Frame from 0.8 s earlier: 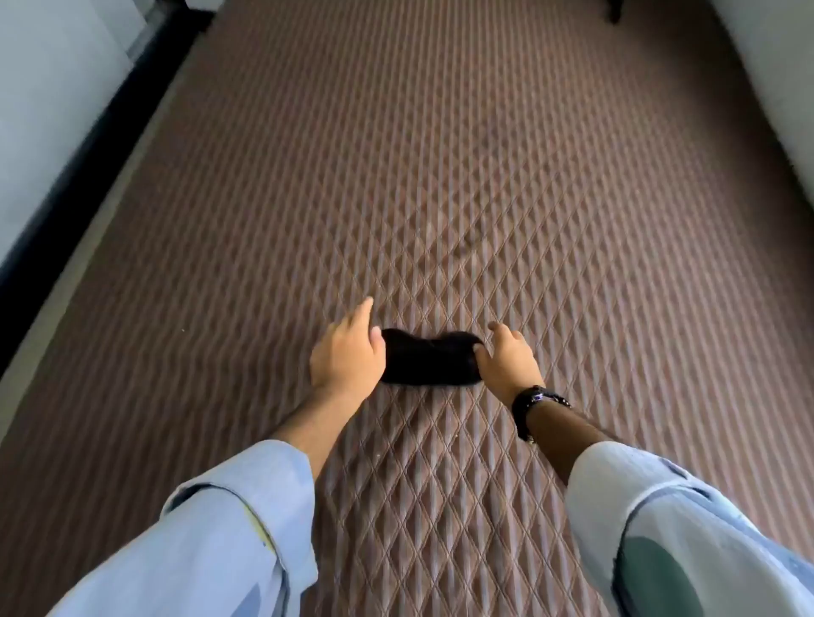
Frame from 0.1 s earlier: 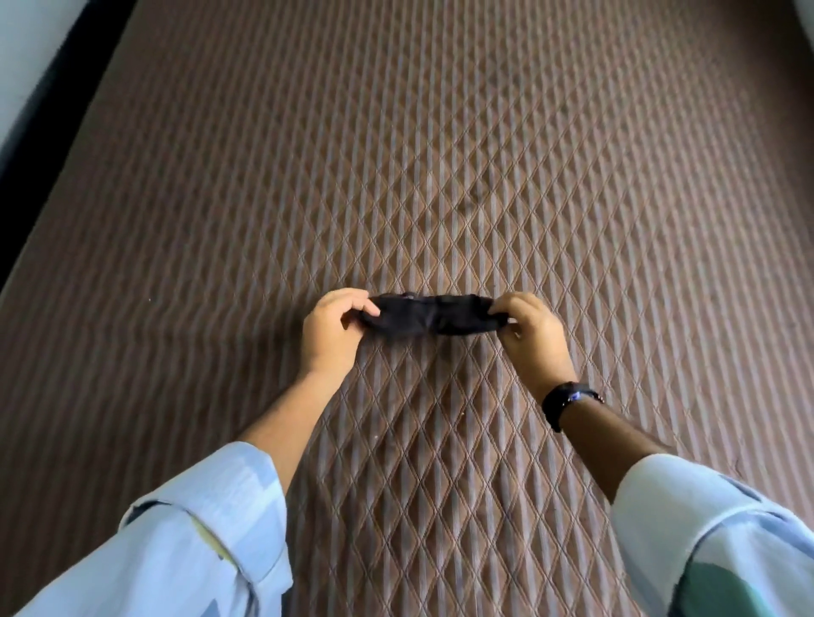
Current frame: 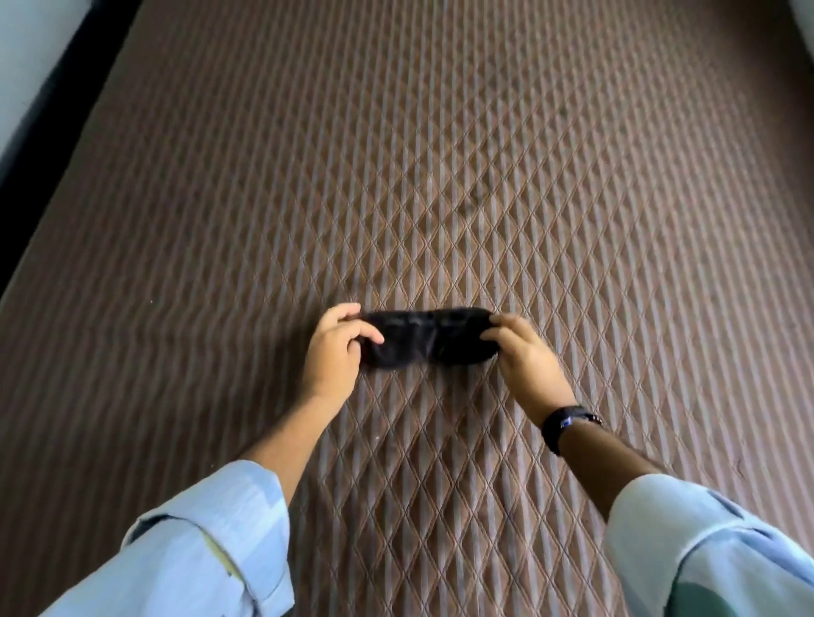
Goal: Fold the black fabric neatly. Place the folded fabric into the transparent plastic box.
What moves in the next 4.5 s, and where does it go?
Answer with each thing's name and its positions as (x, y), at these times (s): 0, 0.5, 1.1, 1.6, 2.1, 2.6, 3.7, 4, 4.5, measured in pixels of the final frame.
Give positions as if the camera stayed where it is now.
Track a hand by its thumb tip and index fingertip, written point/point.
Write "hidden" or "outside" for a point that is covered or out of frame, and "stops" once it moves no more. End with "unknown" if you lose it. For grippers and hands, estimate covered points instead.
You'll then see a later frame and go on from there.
black fabric eye mask: (427, 336) (427, 344) (455, 348) (418, 343) (419, 341) (460, 337) (510, 373) outside hidden
left hand: (342, 349)/(372, 345) (373, 347)/(359, 342) (422, 327)/(413, 313) (363, 338)/(354, 336) (363, 332)/(353, 328) (462, 340)/(453, 329) (494, 367)/(495, 354) outside unknown
right hand: (501, 351)/(484, 336) (483, 349)/(494, 343) (485, 331)/(491, 342) (468, 349)/(467, 351) (457, 342)/(492, 336) (463, 343)/(490, 341) (545, 397)/(539, 392) outside unknown

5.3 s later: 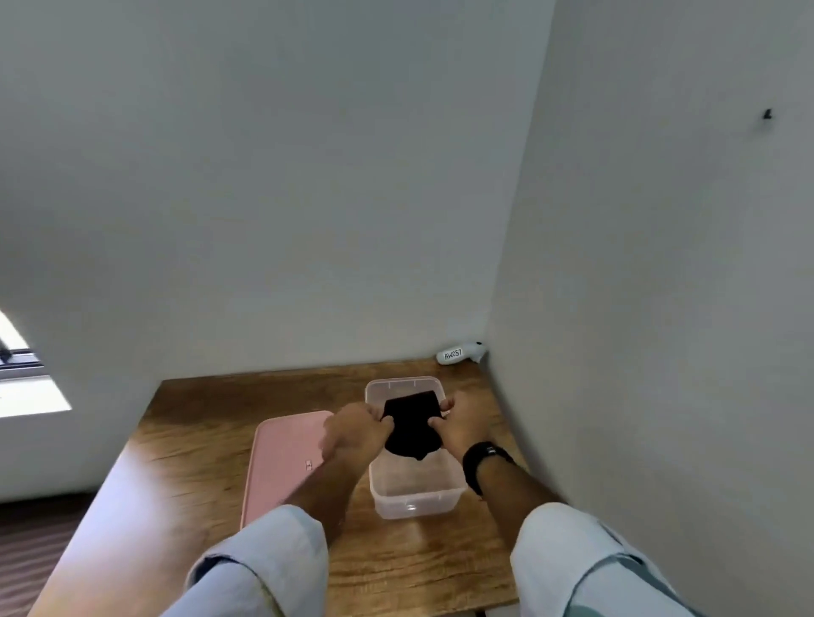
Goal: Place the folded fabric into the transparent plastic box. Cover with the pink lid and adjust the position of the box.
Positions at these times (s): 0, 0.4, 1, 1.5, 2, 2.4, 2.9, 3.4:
pink lid: (285, 466) (285, 466) (297, 474) (326, 412) (411, 436) stops
left hand: (390, 419)/(385, 437) (390, 407)/(385, 402) (259, 491)/(256, 495) (283, 423)/(283, 418) (372, 440)/(366, 431) (371, 438)/(365, 409) (367, 425)/(361, 399) (374, 417)/(360, 388)
right hand: (432, 421)/(439, 413) (426, 417)/(424, 418) (319, 490)/(340, 467) (361, 408)/(371, 397) (451, 444)/(453, 434) (455, 425)/(450, 429) (452, 399)/(445, 411) (457, 394)/(456, 408)

